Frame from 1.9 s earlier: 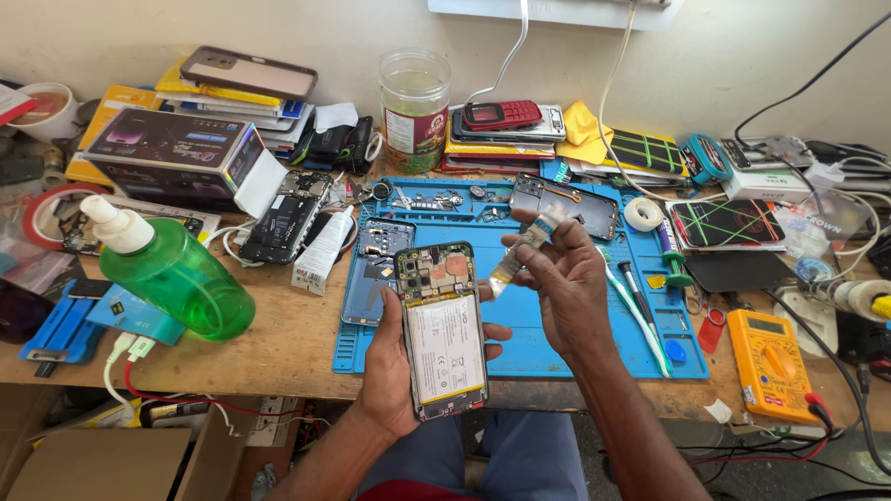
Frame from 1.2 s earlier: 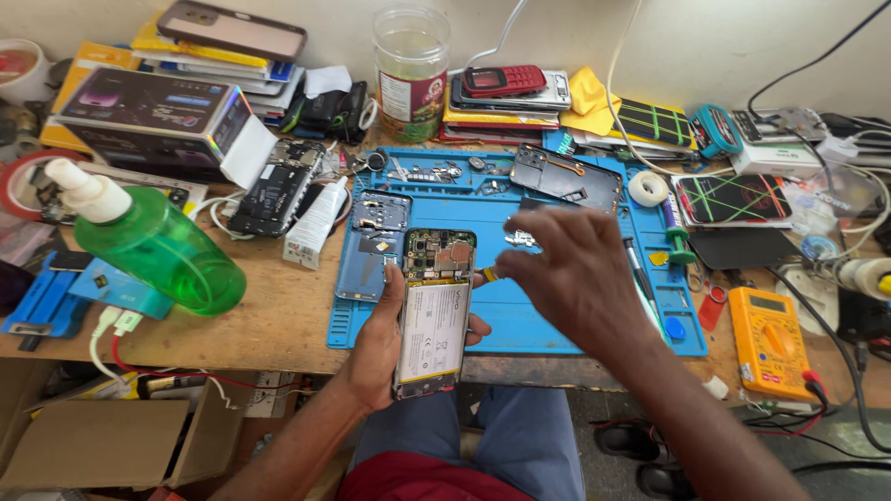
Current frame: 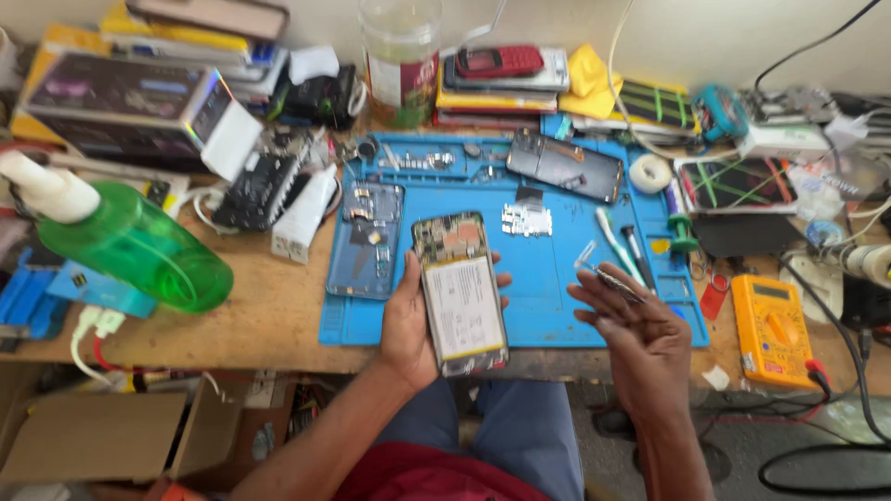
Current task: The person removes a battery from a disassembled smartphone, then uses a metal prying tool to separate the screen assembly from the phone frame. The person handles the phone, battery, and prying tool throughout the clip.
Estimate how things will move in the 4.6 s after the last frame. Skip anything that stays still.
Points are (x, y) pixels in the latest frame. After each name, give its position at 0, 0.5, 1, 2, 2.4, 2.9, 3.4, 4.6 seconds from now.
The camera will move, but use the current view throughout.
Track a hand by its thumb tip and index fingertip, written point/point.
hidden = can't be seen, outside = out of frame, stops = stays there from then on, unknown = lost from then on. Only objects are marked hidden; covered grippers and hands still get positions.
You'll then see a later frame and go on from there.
white phone battery with yellow edges: (464, 308) (472, 292) (472, 291) (482, 309) (556, 290) (621, 285) (602, 289) (602, 289)
flat metal prying tool with wrapped handle: (618, 285) (600, 301) (572, 301) (575, 292) (628, 293) (701, 263) hidden (657, 275)
left hand: (404, 247)/(480, 242) (402, 245)/(476, 228) (403, 250)/(474, 228) (413, 263)/(498, 254) (407, 251)/(494, 247) (412, 246)/(484, 232) (414, 254)/(487, 245) (433, 260)/(483, 251)
right hand: (602, 322)/(606, 271) (555, 306)/(574, 296) (526, 306)/(548, 294) (529, 301)/(550, 282) (575, 293)/(595, 275) (656, 267)/(660, 262) (658, 252)/(670, 226) (462, 260)/(449, 229)

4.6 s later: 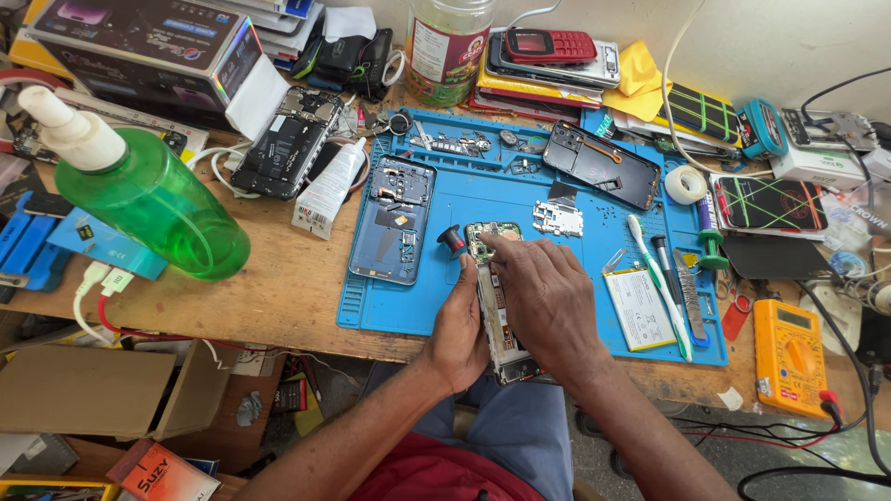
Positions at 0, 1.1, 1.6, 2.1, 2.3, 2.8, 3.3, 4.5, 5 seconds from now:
disassembled smartphone with black screen: (497, 303) (470, 288) (487, 298) (513, 302) (516, 304) (525, 308) (523, 308) (530, 314) (522, 302)
small thin metal blade: (614, 259) (614, 259) (614, 259) (601, 261) (592, 264) (565, 276) (552, 278) (554, 284) hidden
left hand: (463, 259)/(514, 255) (415, 245)/(498, 242) (455, 245)/(509, 251) (485, 245)/(540, 257) (489, 250)/(535, 253) (531, 287)/(537, 255) (528, 290)/(528, 254) (532, 288)/(543, 255) (481, 245)/(543, 249)
right hand: (498, 265)/(492, 232) (603, 250)/(608, 228) (675, 293)/(679, 287) (633, 266)/(613, 261) (622, 266)/(619, 256) (578, 279)/(576, 264) (566, 283)/(563, 268) (565, 293)/(557, 281) (585, 283)/(582, 264)

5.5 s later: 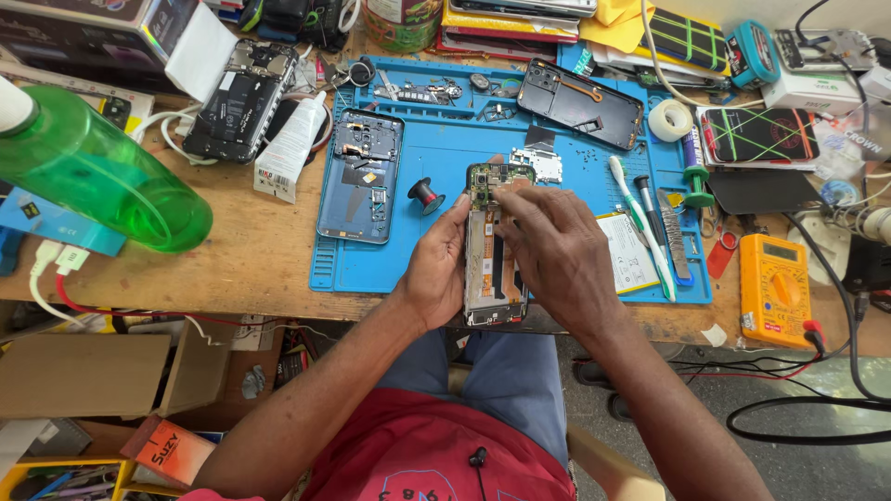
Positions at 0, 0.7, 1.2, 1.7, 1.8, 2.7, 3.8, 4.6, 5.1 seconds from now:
disassembled smartphone with black screen: (494, 246) (492, 251) (490, 226) (479, 221) (480, 223) (499, 212) (500, 218) (339, 44) (361, 90)
left hand: (460, 192)/(509, 189) (456, 202)/(494, 180) (440, 185)/(510, 180) (449, 196)/(456, 143) (468, 201)/(454, 140) (527, 246)/(467, 132) (445, 143)/(494, 143) outside outside/(382, 6)
right hand: (504, 228)/(501, 201) (498, 246)/(507, 204) (517, 312)/(509, 300) (479, 312)/(506, 275) (485, 305)/(505, 267) (531, 288)/(526, 267) (536, 239)/(537, 210) (675, 252)/(687, 232) (538, 153)/(539, 130)

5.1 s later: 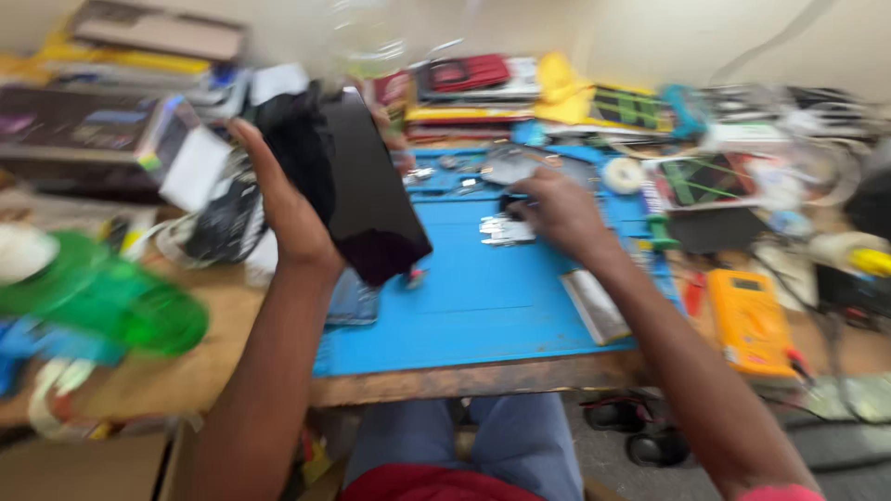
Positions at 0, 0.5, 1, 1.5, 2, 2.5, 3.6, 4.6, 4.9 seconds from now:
disassembled smartphone with black screen: (348, 185) (253, 159) (326, 179) (328, 186) (334, 184) (342, 183) (446, 225) (386, 195) (388, 192)
left hand: (228, 131)/(360, 119) (79, 128)/(208, 62) (240, 137)/(324, 113) (275, 141)/(311, 126) (278, 137)/(319, 119) (243, 137)/(339, 122) (378, 136)/(473, 151) (279, 125)/(390, 110) (277, 120)/(393, 108)
right hand: (512, 211)/(510, 191) (489, 236)/(490, 207) (561, 396)/(550, 360) (632, 346)/(632, 312) (623, 335)/(618, 301) (570, 284)/(552, 251) (763, 206)/(755, 171) (553, 209)/(546, 147) (566, 195)/(553, 127)

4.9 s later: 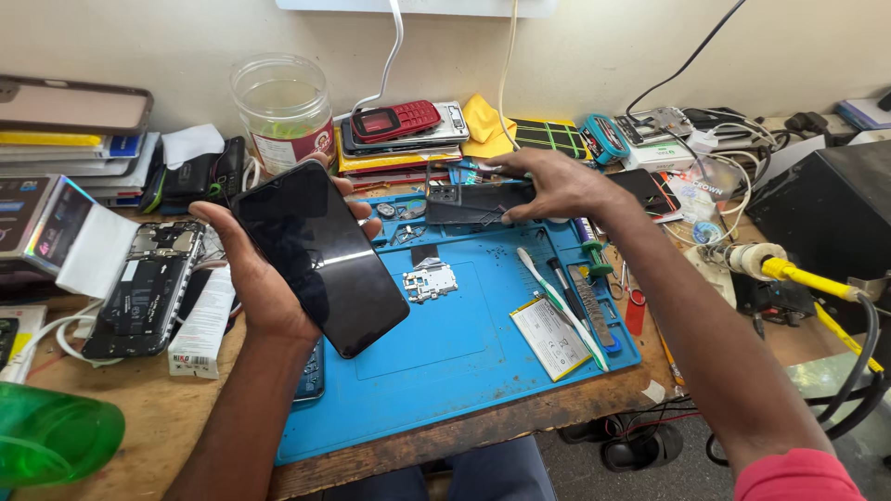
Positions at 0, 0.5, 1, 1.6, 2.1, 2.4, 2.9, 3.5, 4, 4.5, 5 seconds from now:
disassembled smartphone with black screen: (320, 259) (323, 255) (339, 257) (322, 259) (254, 304) (258, 303) (264, 301) (354, 297) (440, 317) (443, 334) (443, 333)
white phone battery with yellow edges: (551, 338) (551, 338) (540, 314) (513, 309) (524, 335) stops
small thin metal blade: hidden hidden hidden hidden hidden hidden hidden hidden (601, 260) (472, 259) (461, 258)
left hand: (178, 201)/(315, 169) (205, 215)/(323, 195) (226, 220)/(343, 199) (244, 220)/(317, 185) (208, 267)/(224, 238) unknown
right hand: (508, 226)/(486, 160) (508, 219)/(501, 173) (541, 344)/(558, 309) (519, 336)/(515, 300) (592, 307)/(596, 284) (585, 313)/(585, 284) (620, 264)/(610, 251) (595, 272)/(601, 262) (613, 272)/(610, 255) (498, 267)/(487, 249) (479, 264)/(469, 250)

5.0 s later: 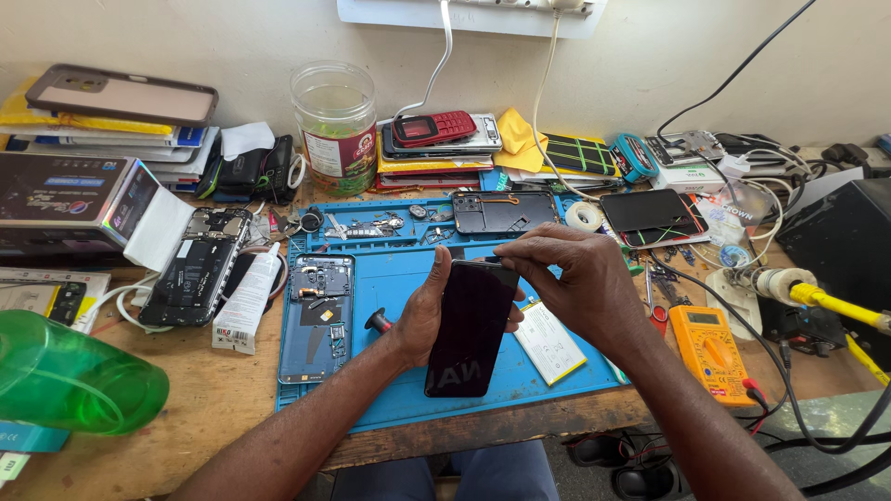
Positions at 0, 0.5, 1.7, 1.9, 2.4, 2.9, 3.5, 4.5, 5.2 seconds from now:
small thin metal blade: (493, 259) (491, 260) (485, 275) (482, 277) (481, 282) (480, 284) (479, 287) (501, 283) (519, 293)
left hand: (437, 250)/(510, 271) (435, 250)/(510, 275) (444, 262)/(519, 274) (448, 259)/(524, 280) (451, 268)/(515, 285) (454, 270)/(516, 286) (451, 272)/(519, 284) (450, 275)/(511, 280) (453, 288)/(519, 295)
right hand: (510, 265)/(501, 252) (508, 266)/(501, 256) (497, 280)/(495, 271) (498, 283)/(489, 270) (495, 286)/(486, 275) (493, 291)/(485, 278) (490, 288)/(485, 274) (519, 289)/(513, 279) (527, 303)/(523, 289)

